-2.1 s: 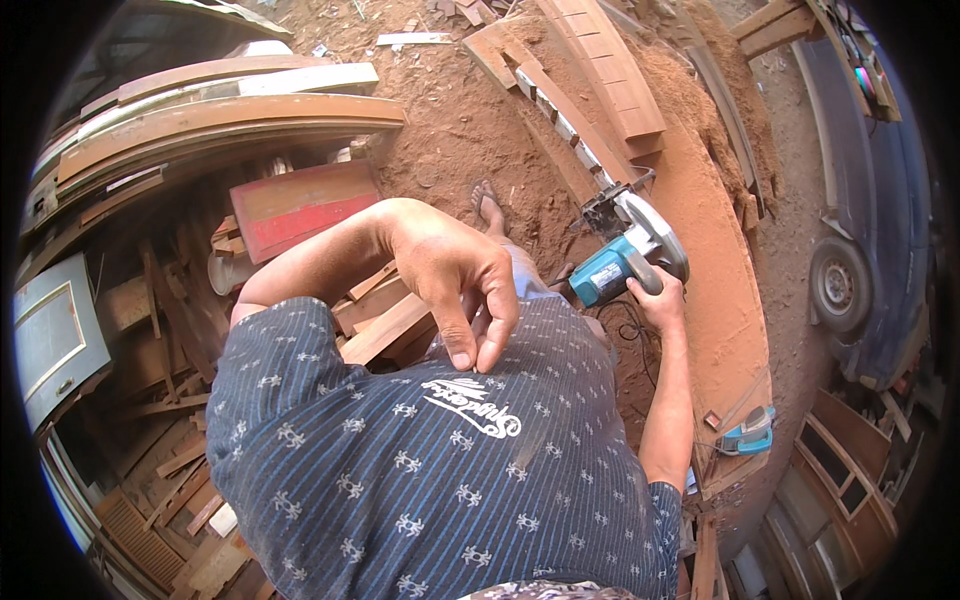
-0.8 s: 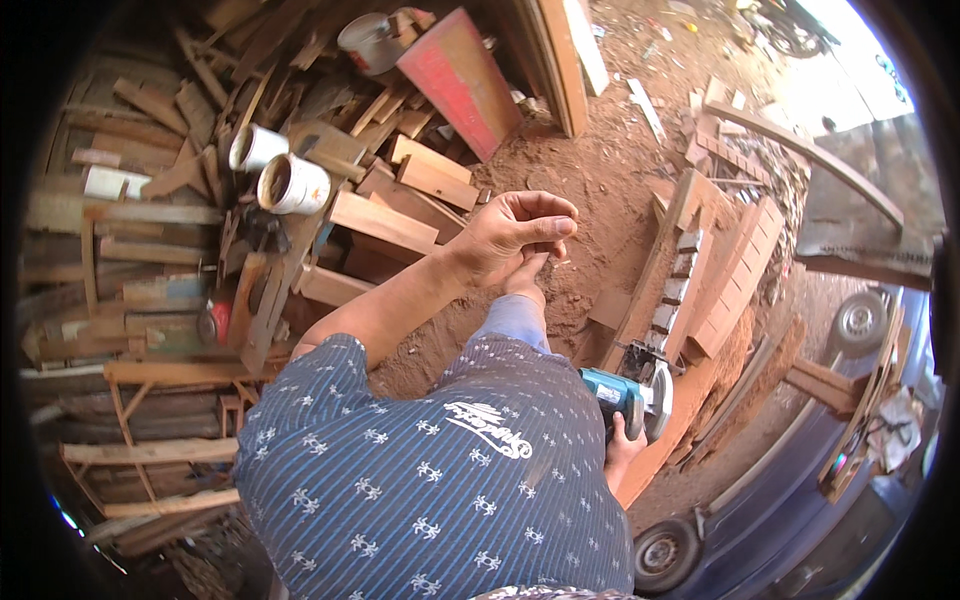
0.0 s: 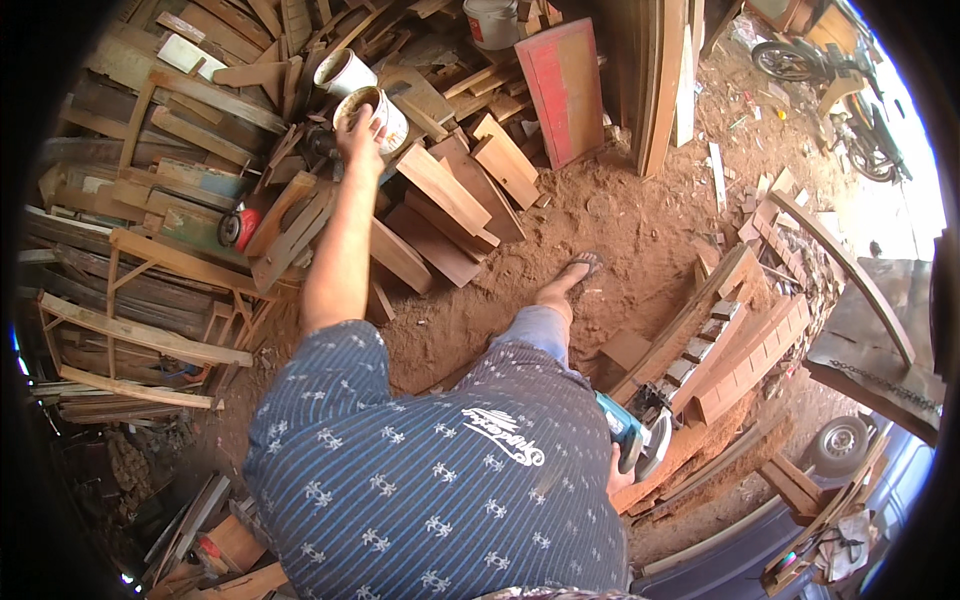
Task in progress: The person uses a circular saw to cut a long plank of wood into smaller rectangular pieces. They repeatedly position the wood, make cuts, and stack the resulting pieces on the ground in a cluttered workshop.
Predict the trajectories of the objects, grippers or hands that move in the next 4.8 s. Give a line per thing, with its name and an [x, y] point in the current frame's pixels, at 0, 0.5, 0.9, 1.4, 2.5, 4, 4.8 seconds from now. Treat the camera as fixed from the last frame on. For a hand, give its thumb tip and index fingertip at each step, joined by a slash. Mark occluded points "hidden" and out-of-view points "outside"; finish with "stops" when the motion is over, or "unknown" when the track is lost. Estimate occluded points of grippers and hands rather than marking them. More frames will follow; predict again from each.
teal circular saw: [633, 430] [625, 430] [626, 428] [622, 432] [635, 415] [668, 377] [690, 351]
left hand: [366, 106]/[358, 107] [470, 389]/[568, 394] [631, 381]/[637, 359] [627, 402]/[627, 381] [637, 370]/[636, 356] [672, 331]/[668, 320] [689, 312]/[683, 302]
right hand: [618, 445]/[627, 443] [605, 442]/[610, 443] [606, 446]/[606, 449] [598, 444]/[598, 449] [614, 421]/[615, 425] [652, 379]/[651, 389] [674, 352]/[675, 362]

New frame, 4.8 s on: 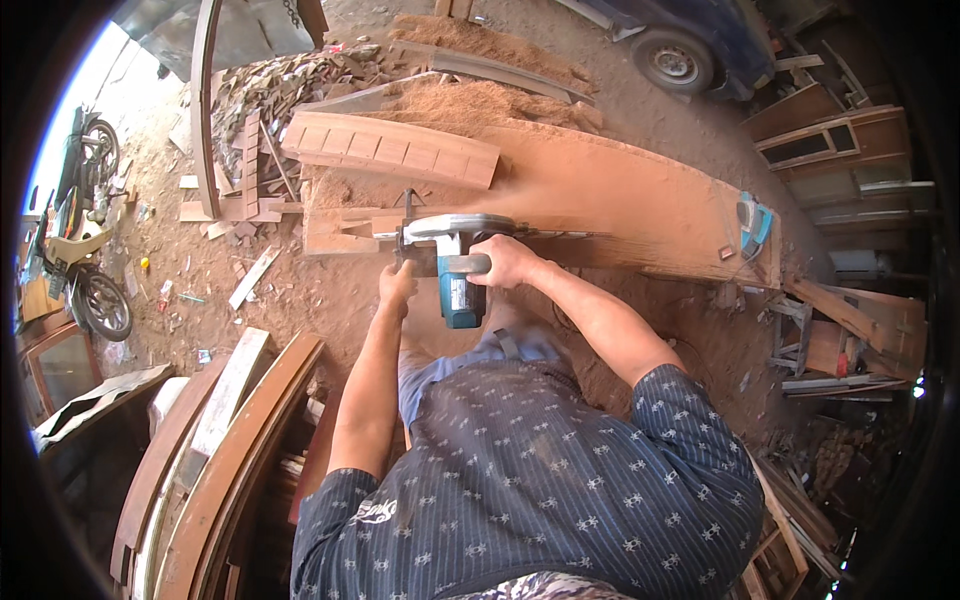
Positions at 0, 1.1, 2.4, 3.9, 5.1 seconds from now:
teal circular saw: [456, 259] [408, 261] [428, 229] [679, 198] [679, 198]
left hand: [411, 261]/[405, 263] [369, 264]/[369, 267] [358, 260]/[350, 244] [519, 263]/[505, 270] [535, 246]/[495, 249]
right hand: [473, 280]/[477, 265] [416, 283]/[422, 269] [443, 254]/[447, 229] [600, 241]/[587, 215] [620, 260]/[600, 215]

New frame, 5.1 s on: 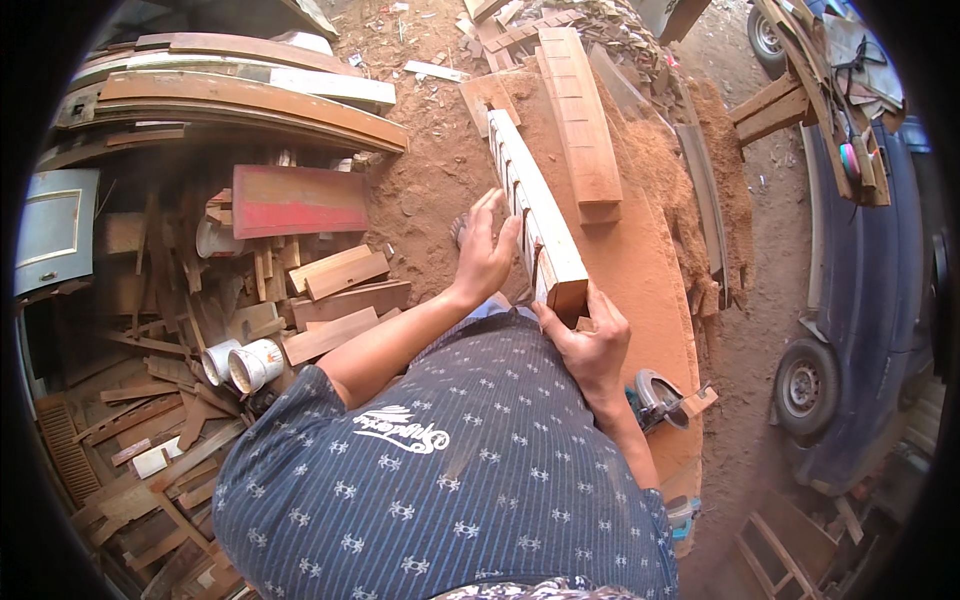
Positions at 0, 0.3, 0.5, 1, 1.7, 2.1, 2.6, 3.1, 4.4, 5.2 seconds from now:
teal circular saw: [657, 400] [657, 400] [657, 400] [657, 400] [657, 400] [657, 400] [657, 400] [656, 417] [560, 436] [553, 393]
thick wooden plank with cross cuts: [535, 202] [525, 205] [531, 187] [525, 166] [533, 171] [534, 199] [542, 215] stops
left hand: [521, 228]/[507, 202] [474, 211]/[476, 184] [471, 214]/[465, 188] [522, 213]/[508, 135] [493, 137]/[464, 128] [403, 286]/[391, 290] [422, 269]/[419, 272] [469, 267]/[464, 264] [559, 376]/[559, 357] [545, 347]/[540, 334]
right hand: [539, 310]/[577, 271] [529, 306]/[570, 265] [528, 268]/[568, 228] [523, 223]/[568, 181] [549, 286]/[575, 260] [550, 285]/[573, 262] [602, 350]/[611, 353] [618, 390]/[630, 401] [546, 452]/[558, 449] [550, 419]/[562, 414]

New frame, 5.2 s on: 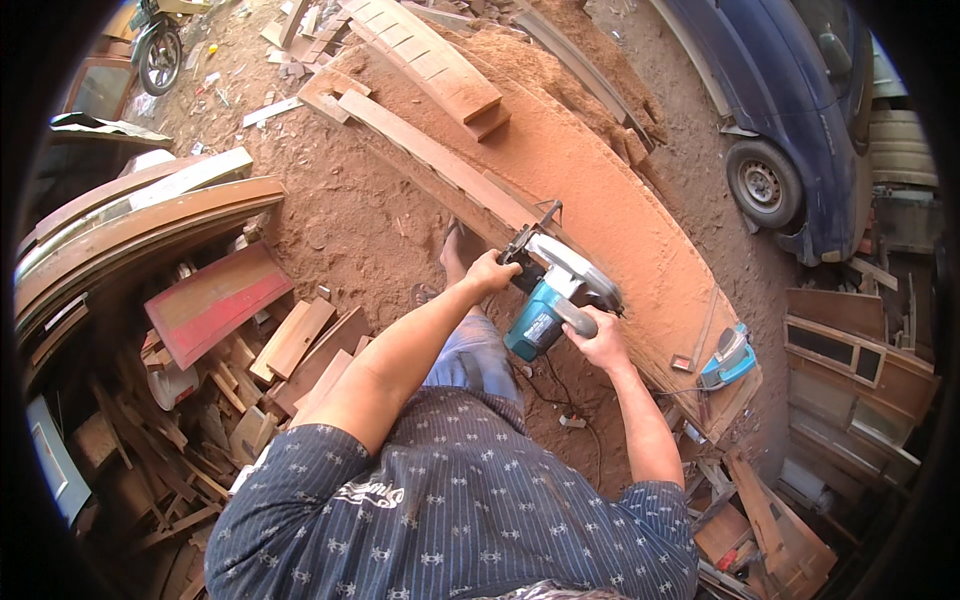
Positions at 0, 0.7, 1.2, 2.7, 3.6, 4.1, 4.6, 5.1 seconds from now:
teal circular saw: [555, 289] [543, 276] [522, 261] [452, 202] [387, 164] [361, 141] [333, 125] [322, 113]
left hand: [516, 270]/[504, 263] [501, 258]/[491, 255] [480, 244]/[474, 242] [433, 207]/[428, 209] [388, 171]/[387, 174] [364, 152]/[364, 158] [342, 138]/[342, 143] [330, 129]/[329, 134]
right hand: [567, 327]/[575, 316] [551, 316]/[558, 304] [530, 301]/[537, 290] [473, 256]/[481, 247] [414, 210]/[423, 201] [382, 184]/[391, 176] [353, 164]/[362, 156] [338, 154]/[350, 142]

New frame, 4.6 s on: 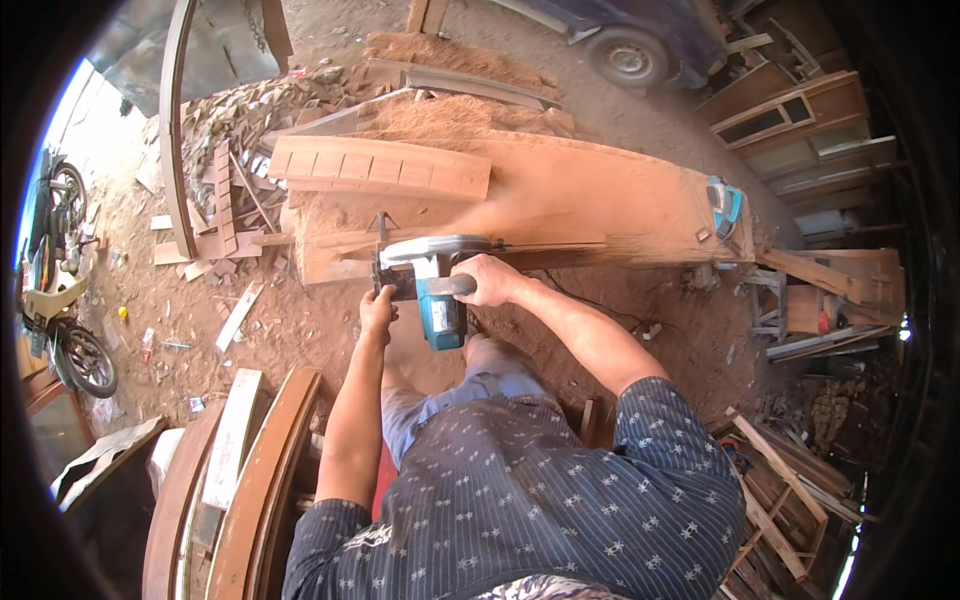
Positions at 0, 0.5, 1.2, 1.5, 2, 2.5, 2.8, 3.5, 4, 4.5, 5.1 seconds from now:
teal circular saw: [434, 280] [412, 279] [363, 276] [482, 218] [645, 156] [634, 194] stops
thick wooden plank with cross cuts: [510, 246] [510, 246] [510, 246] [510, 246] [510, 246] [510, 246] [471, 238] [459, 231] [467, 236] [513, 241] [465, 187]
thin slotted offcut with white paint: hidden hidden [501, 259] [501, 259] [501, 259] [501, 259] [501, 259] [428, 364] [336, 334] [262, 189] hidden
left hand: [392, 286]/[389, 290] [375, 287]/[373, 292] [310, 302]/[325, 304] [370, 315]/[379, 324] [427, 343]/[429, 349] [476, 424]/[481, 426] [482, 403]/[482, 404] [439, 357]/[437, 362] [353, 353]/[343, 364] [456, 273]/[430, 291] [550, 214]/[521, 226]
right hand: [459, 297]/[458, 285] [438, 299]/[433, 283] [390, 300]/[389, 278] [518, 251]/[513, 229] [642, 148]/[630, 128] [603, 213]/[607, 208] [549, 226]/[553, 204] [544, 224]/[550, 206] [544, 247]/[547, 222] [564, 241]/[556, 226] [526, 188]/[514, 194]

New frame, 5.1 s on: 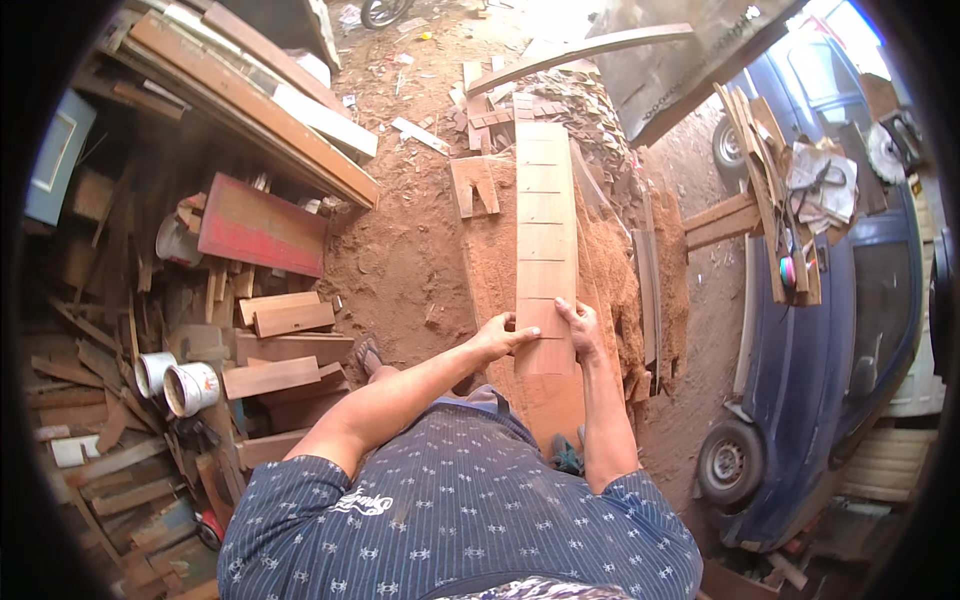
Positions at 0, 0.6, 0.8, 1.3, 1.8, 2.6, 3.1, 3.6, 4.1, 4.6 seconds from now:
teal circular saw: [569, 453] [569, 453] [569, 453] [569, 453] [569, 453] [569, 453] [569, 453] [569, 453] [582, 456] [561, 489]
thick wooden plank with cross cuts: [545, 243] [545, 246] [546, 254] [529, 334] [525, 341] [510, 338] [506, 324] stops
left hand: [538, 330]/[522, 321] [528, 318]/[515, 306] [506, 220]/[507, 224] [451, 226]/[465, 235] [457, 238]/[461, 244] [424, 324]/[420, 324] [390, 308]/[385, 309] [459, 274]/[446, 275] [460, 302]/[447, 302] [420, 335]/[411, 336]
right hand: [557, 303]/[551, 303] [554, 310]/[546, 304] [569, 348]/[564, 334] [594, 431]/[583, 418] [587, 437]/[577, 424] [530, 371]/[525, 385] [596, 384]/[603, 381] [589, 543]/[585, 546] [571, 474]/[560, 473] [570, 513]/[567, 506]

